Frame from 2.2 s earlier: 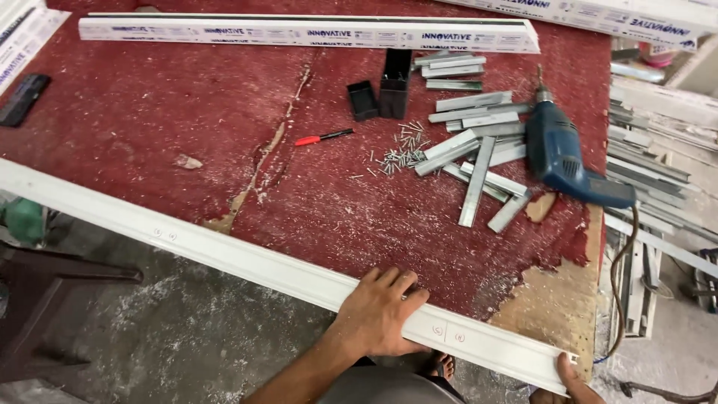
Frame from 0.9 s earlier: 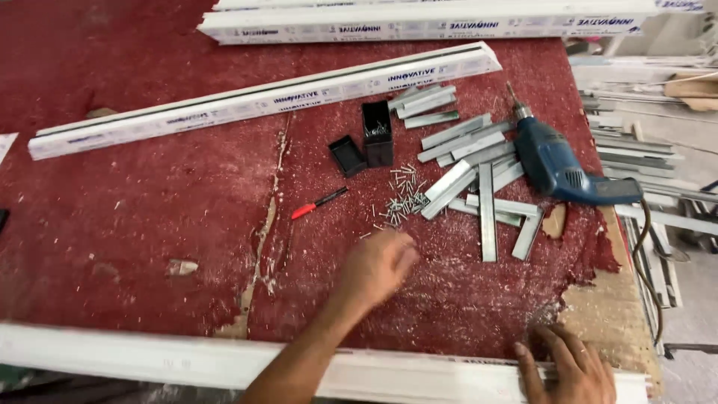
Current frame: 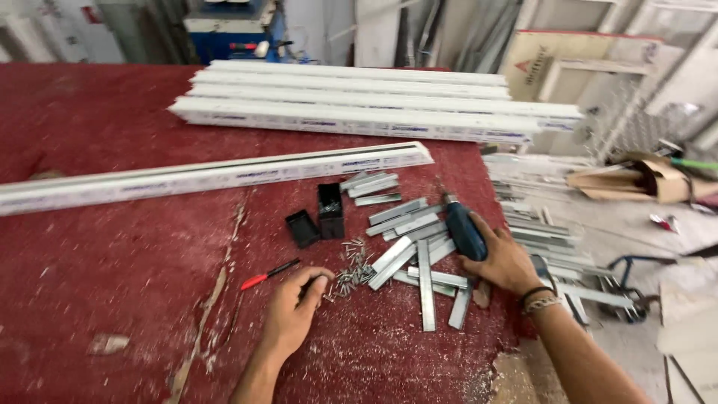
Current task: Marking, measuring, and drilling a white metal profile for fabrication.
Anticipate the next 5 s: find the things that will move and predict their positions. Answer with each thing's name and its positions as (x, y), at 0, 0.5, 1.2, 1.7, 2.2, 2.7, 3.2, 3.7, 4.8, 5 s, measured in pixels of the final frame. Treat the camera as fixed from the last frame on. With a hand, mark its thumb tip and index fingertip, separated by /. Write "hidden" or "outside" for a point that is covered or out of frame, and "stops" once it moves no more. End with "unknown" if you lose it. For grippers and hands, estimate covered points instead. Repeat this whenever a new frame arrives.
blue electric drill: (467, 232) (631, 377) outside (534, 401) (491, 357) stops
long grey steel strip: (425, 285) (425, 285) (425, 285) (425, 285) (425, 285) (436, 262) outside outside outside outside
left hand: (324, 278)/(330, 275) (396, 287)/(403, 283) (475, 339)/(483, 337) (399, 325)/(404, 325) (380, 325)/(391, 316) outside/(351, 402) outside/(384, 396) outside outside outside
right hand: (462, 257)/(477, 210) (663, 379)/(640, 327) outside outside/(527, 372) (502, 385)/(476, 335) (436, 288)/(445, 263) outside outside outside outside

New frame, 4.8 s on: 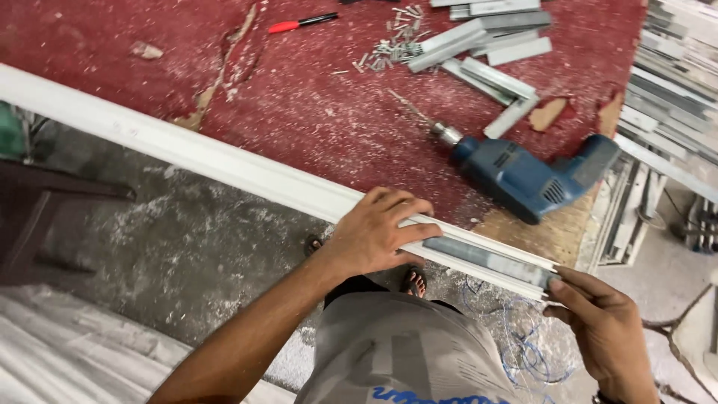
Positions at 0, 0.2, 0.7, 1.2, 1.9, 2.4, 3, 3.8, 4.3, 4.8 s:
long white window profile: (264, 176) (251, 171) (295, 191) (349, 215) (351, 220) (359, 224) (346, 222) (339, 218) (318, 208) (278, 177)
long grey steel strip: (491, 260) (494, 262) (492, 267) (480, 274) (548, 303) (588, 326) (550, 306) (536, 290) (657, 339) (542, 94)
left hand: (420, 269)/(438, 231) (421, 268)/(437, 230) (420, 272)/(431, 237) (417, 278)/(428, 243) (414, 280)/(417, 227) (415, 281)/(421, 227) (416, 283)/(420, 226) (414, 281)/(422, 226) (420, 281)/(421, 223) (409, 270)/(426, 214)
right hand: (561, 286)/(555, 272) (564, 287)/(559, 275) (560, 288)/(555, 277) (558, 302)/(549, 284) (635, 344)/(621, 322) (674, 365)/(657, 343) (588, 328)/(580, 308) (547, 305)/(542, 286) (713, 357)/(695, 341) (613, 137)/(622, 109)

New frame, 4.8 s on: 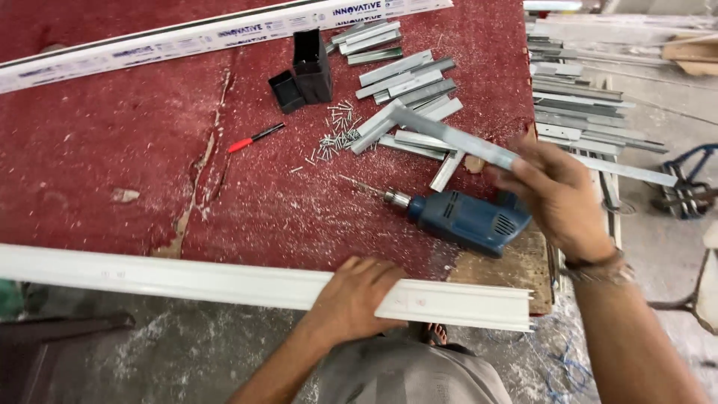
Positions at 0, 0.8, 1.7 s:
long white window profile: (258, 286) (231, 275) (351, 290)
blue electric drill: (471, 221) (490, 240) outside
long grey steel strip: (460, 139) (368, 139) (368, 139)
left hand: (401, 328)/(399, 271) (377, 318)/(382, 268) (397, 238)/(406, 241)
right hand: (518, 169)/(518, 142) (479, 283)/(487, 202) outside/(498, 390)

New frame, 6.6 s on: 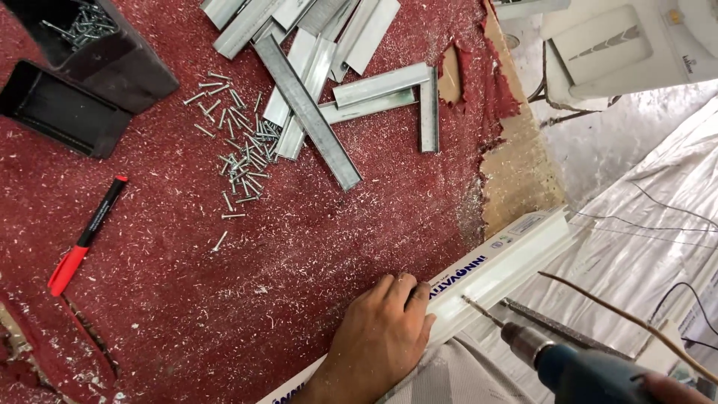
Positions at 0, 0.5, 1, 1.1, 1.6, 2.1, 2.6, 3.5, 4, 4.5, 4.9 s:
long white window profile: (443, 301) (436, 303) (399, 309) (355, 319) (258, 371) (194, 372) (87, 369) outside outside (120, 348) (114, 356)
blue electric drill: hidden hidden (697, 47) outside outside outside stops
black marker pen: (102, 212) (102, 212) (102, 212) (102, 212) (102, 212) (102, 212) (76, 182) (493, 395) outside (538, 285) (590, 311)
red marker cap: (67, 270) (67, 270) (67, 270) (67, 270) (67, 270) (67, 270) hidden hidden outside (300, 198) (297, 209)
left hand: (433, 321)/(419, 291) (427, 319)/(413, 288) (387, 358)/(370, 308) (343, 381)/(322, 318) outside outside (67, 224)/(30, 215) outside/(461, 401) outside (340, 241)/(291, 201) (331, 254)/(300, 226)

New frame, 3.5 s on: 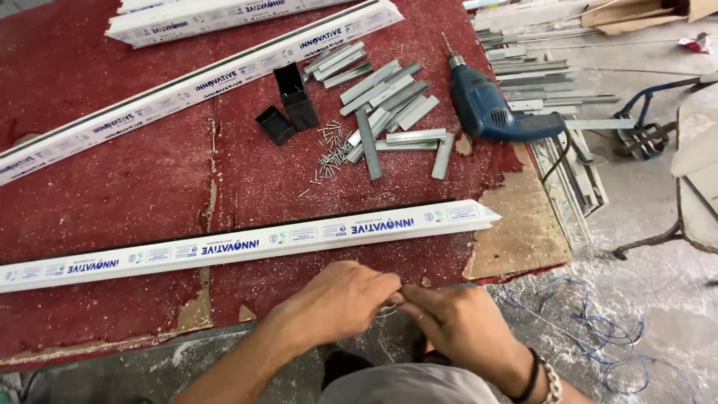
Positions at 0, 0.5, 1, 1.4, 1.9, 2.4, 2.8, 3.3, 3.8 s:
long white window profile: (247, 245) (247, 245) (244, 239) (240, 243) (241, 263) (245, 262) (248, 263) (276, 252) (354, 223)
black marker pen: (398, 292) (426, 340) (464, 264) (465, 261) (394, 255) (378, 258) (380, 259) (420, 225) (531, 167)
red marker cap: hidden (354, 325) (343, 182) (341, 189) (347, 250) (346, 255) (348, 255) (379, 195) (246, 207)
left hand: (379, 299)/(383, 299) (329, 311)/(350, 308) (361, 215)/(344, 191) (355, 225)/(345, 207) (360, 265)/(346, 252) (359, 263)/(346, 255) (364, 262)/(347, 254) (401, 236)/(384, 206) (272, 225)/(254, 221)
right hand: (401, 313)/(397, 291) (453, 348)/(445, 326) (473, 283)/(472, 255) (477, 260)/(461, 235) (391, 253)/(380, 241) (372, 253)/(368, 251) (374, 253)/(369, 252) (415, 219)/(417, 205) (515, 160)/(517, 157)

